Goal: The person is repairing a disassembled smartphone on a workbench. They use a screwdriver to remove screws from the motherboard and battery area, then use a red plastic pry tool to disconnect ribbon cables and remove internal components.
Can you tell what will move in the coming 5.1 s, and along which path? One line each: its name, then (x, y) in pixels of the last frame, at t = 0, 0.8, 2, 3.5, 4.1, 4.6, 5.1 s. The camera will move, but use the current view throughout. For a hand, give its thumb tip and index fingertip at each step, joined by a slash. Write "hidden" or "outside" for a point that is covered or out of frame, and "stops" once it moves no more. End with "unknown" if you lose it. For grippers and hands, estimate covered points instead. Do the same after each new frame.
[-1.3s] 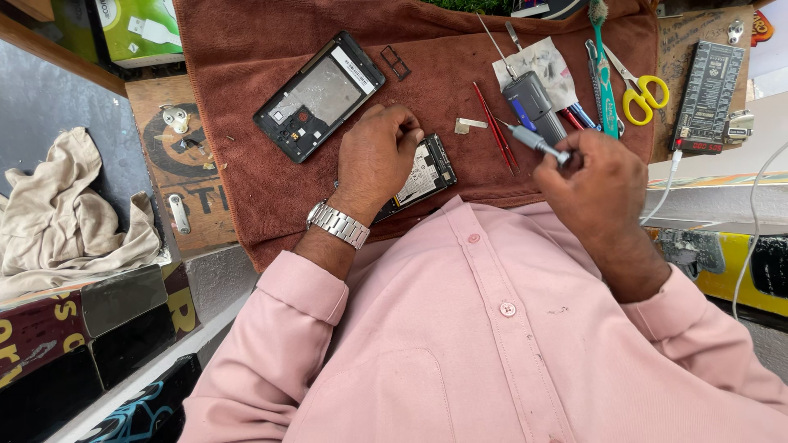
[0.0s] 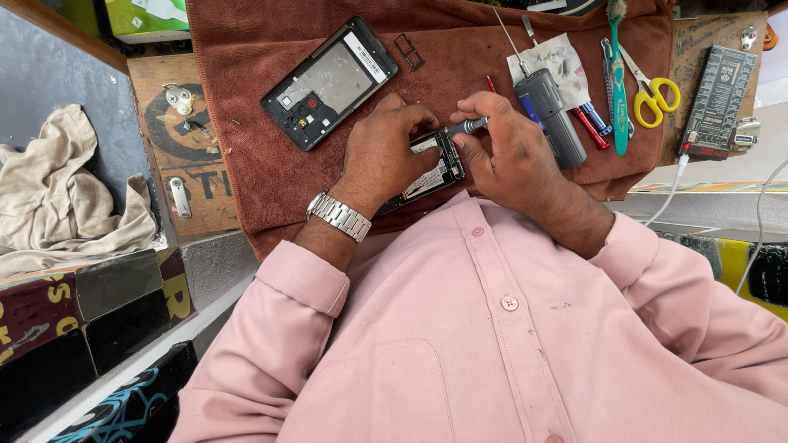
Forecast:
grey precision screwdriver: (469, 126) (457, 125) (460, 134) (497, 116) (476, 121) (480, 118) (474, 125)
left hand: (437, 157)/(431, 128) (439, 155)/(431, 130) (439, 157)/(431, 129) (428, 130)/(425, 125) (421, 120)/(418, 108) (422, 119)/(416, 107) (411, 101)/(407, 100)
right hand: (454, 137)/(463, 103) (438, 134)/(451, 114) (468, 146)/(463, 125) (490, 121)/(511, 100) (465, 126)/(473, 112) (468, 127)/(479, 105) (474, 134)/(476, 114)

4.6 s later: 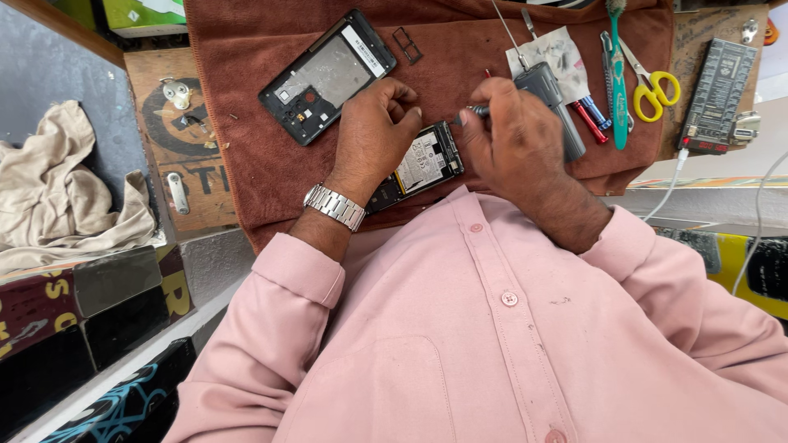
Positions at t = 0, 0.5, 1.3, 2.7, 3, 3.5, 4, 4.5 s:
grey precision screwdriver: (475, 112) (469, 119) (500, 100) (498, 104) (501, 106) (490, 125) (477, 134) (475, 134)
left hand: (417, 113)/(412, 102) (406, 96)/(402, 95) (423, 136)/(424, 117) (405, 97)/(412, 92) (405, 103)/(403, 99) stops
right hand: (464, 121)/(475, 99) (469, 128)/(472, 107) (515, 93)/(530, 76) (508, 100)/(527, 81) (505, 104)/(527, 83) (486, 132)/(500, 110) (459, 136)/(476, 129) (475, 146)/(482, 124)

